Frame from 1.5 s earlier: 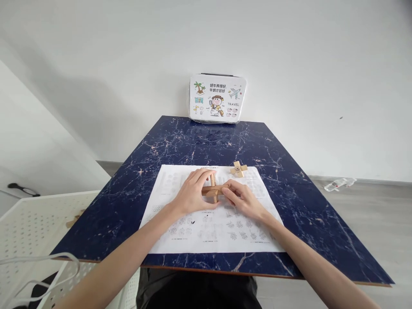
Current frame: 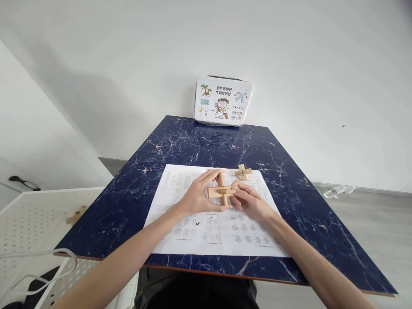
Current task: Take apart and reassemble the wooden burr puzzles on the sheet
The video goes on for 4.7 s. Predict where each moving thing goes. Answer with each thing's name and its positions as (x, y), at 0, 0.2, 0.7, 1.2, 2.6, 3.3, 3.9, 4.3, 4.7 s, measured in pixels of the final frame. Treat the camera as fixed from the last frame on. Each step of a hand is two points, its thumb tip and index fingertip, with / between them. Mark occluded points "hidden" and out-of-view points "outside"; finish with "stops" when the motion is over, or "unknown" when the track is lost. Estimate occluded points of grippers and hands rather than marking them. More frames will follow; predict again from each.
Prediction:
flat notched wooden slat: (220, 193) (222, 194) (238, 176) (226, 184) hidden (227, 187) (227, 187) (227, 187) (228, 197)
flat slotted wooden slat: (223, 188) (224, 190) (220, 185) (214, 178) (221, 190) (208, 218) (231, 176) (227, 178) (231, 189)
flat notched wooden slat: (223, 198) (225, 200) (219, 188) (213, 178) (213, 179) (200, 175) (220, 193) (225, 193) (225, 198)
left hand: (230, 208)/(227, 173) (230, 210)/(229, 174) (227, 199)/(223, 169) (220, 188)/(212, 160) (223, 188)/(220, 167) (200, 162)/(202, 165) (217, 181)/(217, 184) (218, 185)/(219, 181) (230, 209)/(232, 190)
right hand: (233, 188)/(235, 197) (234, 187)/(232, 197) (245, 175)/(247, 188) (232, 182)/(232, 190) (229, 190)/(225, 193) (219, 208)/(215, 213) (239, 179)/(236, 177) (234, 182)/(230, 181) (234, 180)/(228, 183)

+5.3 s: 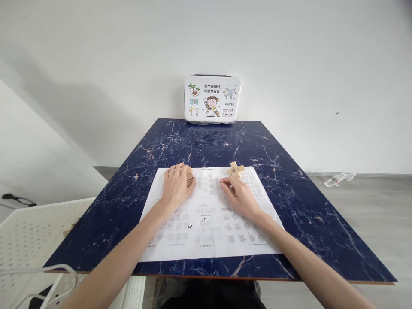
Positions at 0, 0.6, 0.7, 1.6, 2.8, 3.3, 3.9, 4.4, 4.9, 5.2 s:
flat notched wooden slat: (189, 181) hidden hidden (159, 180) stops
pale notched wooden block: (235, 170) (235, 170) (235, 170) (226, 173) (213, 189) (213, 190) (213, 189) (214, 190) (214, 190) (214, 193)
left hand: (193, 178)/(191, 170) (181, 172)/(182, 169) (178, 170)/(179, 169) (190, 168)/(188, 166) (219, 199)/(218, 183) (218, 198)/(220, 188) (219, 200)/(218, 180) (221, 201)/(219, 180) (219, 202)/(218, 180) (219, 203)/(222, 192)
right hand: (223, 184)/(220, 188) (222, 185)/(219, 188) (222, 185)/(220, 188) (226, 179)/(228, 178) (220, 189)/(219, 186) (221, 190)/(220, 188) (221, 189)/(224, 190) (222, 185)/(226, 191) (223, 189)/(224, 191) (223, 194)/(221, 193)

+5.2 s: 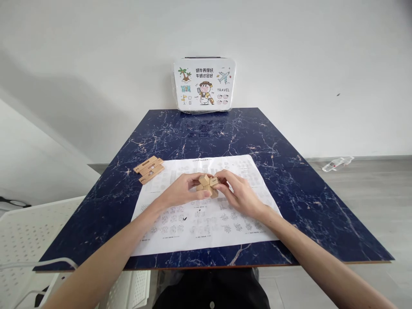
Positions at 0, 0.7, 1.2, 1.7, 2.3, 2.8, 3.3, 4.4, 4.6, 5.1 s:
pale notched wooden block: (207, 185) (210, 190) (209, 186) (211, 194) (215, 184) (215, 182) (216, 179) (208, 176) (210, 177) (213, 183)
pale wooden key pieces: hidden hidden hidden hidden hidden hidden (208, 177) (215, 173) (217, 173) (219, 174)
left hand: (212, 194)/(215, 183) (208, 187)/(214, 197) (209, 184)/(214, 190) (206, 198)/(222, 181) (214, 189)/(216, 173) (214, 185)/(213, 179) (209, 182)/(212, 176) (206, 171)/(207, 172) (207, 173)/(208, 169) (206, 178)/(214, 176)
right hand: (216, 185)/(214, 184) (216, 186)/(213, 184) (216, 186)/(213, 181) (204, 215)/(202, 183) (209, 192)/(210, 173) (209, 190)/(211, 173) (209, 189)/(214, 171) (219, 172)/(215, 167) (218, 173)/(217, 180) (219, 171)/(219, 183)

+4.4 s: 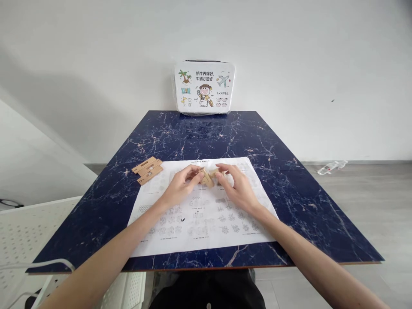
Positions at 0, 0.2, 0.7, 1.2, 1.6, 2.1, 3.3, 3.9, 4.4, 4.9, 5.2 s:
pale notched wooden block: (207, 178) (209, 179) (212, 185) (200, 174) (197, 182) (198, 177) (193, 185) (178, 178) (173, 181) (166, 189) (164, 190)
pale wooden key pieces: (214, 175) (216, 175) (219, 176) (224, 173) (224, 176) (222, 176) hidden hidden hidden hidden (154, 181)
left hand: (205, 173)/(207, 174) (206, 175)/(208, 171) (206, 180)/(213, 178) (196, 165)/(202, 165) (200, 172)/(194, 179) (204, 179)/(200, 168) (201, 183)/(205, 180) (181, 183)/(188, 169) (180, 183)/(182, 171) (177, 191)/(176, 181) (168, 195)/(163, 171)
right hand: (218, 174)/(214, 170) (217, 175)/(216, 182) (218, 174)/(218, 185) (235, 160)/(234, 176) (230, 164)/(237, 178) (228, 167)/(226, 168) (216, 177)/(214, 175) (216, 178)/(214, 178) stops

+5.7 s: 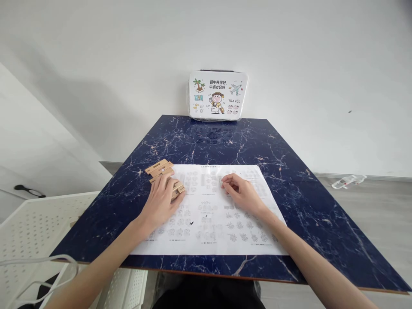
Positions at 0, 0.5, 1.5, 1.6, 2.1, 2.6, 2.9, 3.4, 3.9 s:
pale notched wooden block: (178, 189) (170, 184) (165, 187) stops
left hand: (185, 191)/(180, 185) (176, 190)/(177, 173) (146, 226)/(137, 234) (145, 227)/(134, 241) (146, 225)/(137, 239) (145, 194)/(143, 181) (151, 186)/(158, 171) (157, 180)/(159, 174) (161, 180)/(160, 168)
right hand: (226, 185)/(223, 184) (225, 185)/(222, 184) (233, 215)/(229, 213) (237, 224)/(233, 222) (238, 238)/(235, 237) stops

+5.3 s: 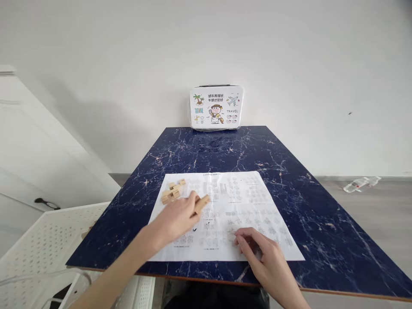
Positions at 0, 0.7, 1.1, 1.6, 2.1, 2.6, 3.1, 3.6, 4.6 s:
flat slotted wooden slat: hidden (197, 207) (180, 217) (178, 218) (184, 210) (184, 212) (186, 212) (190, 210) (201, 216)
flat notched wooden slat: (202, 204) (215, 211) (215, 220) (215, 220) (215, 220) (213, 221) (216, 235) (200, 221) (208, 224)
left hand: (199, 212)/(198, 206) (212, 217)/(200, 208) (182, 206)/(188, 204) (183, 211)/(188, 207) (186, 210)/(191, 219) (184, 210)/(193, 207) (186, 212)/(194, 209) (189, 216)/(194, 206) (203, 227)/(207, 208)
right hand: (239, 237)/(234, 241) (242, 235)/(237, 239) (241, 237)/(237, 240) (240, 237)/(237, 240) (236, 233)/(231, 229) (220, 226)/(216, 215) (220, 235)/(224, 238) (206, 226)/(206, 239) (207, 227)/(205, 239)

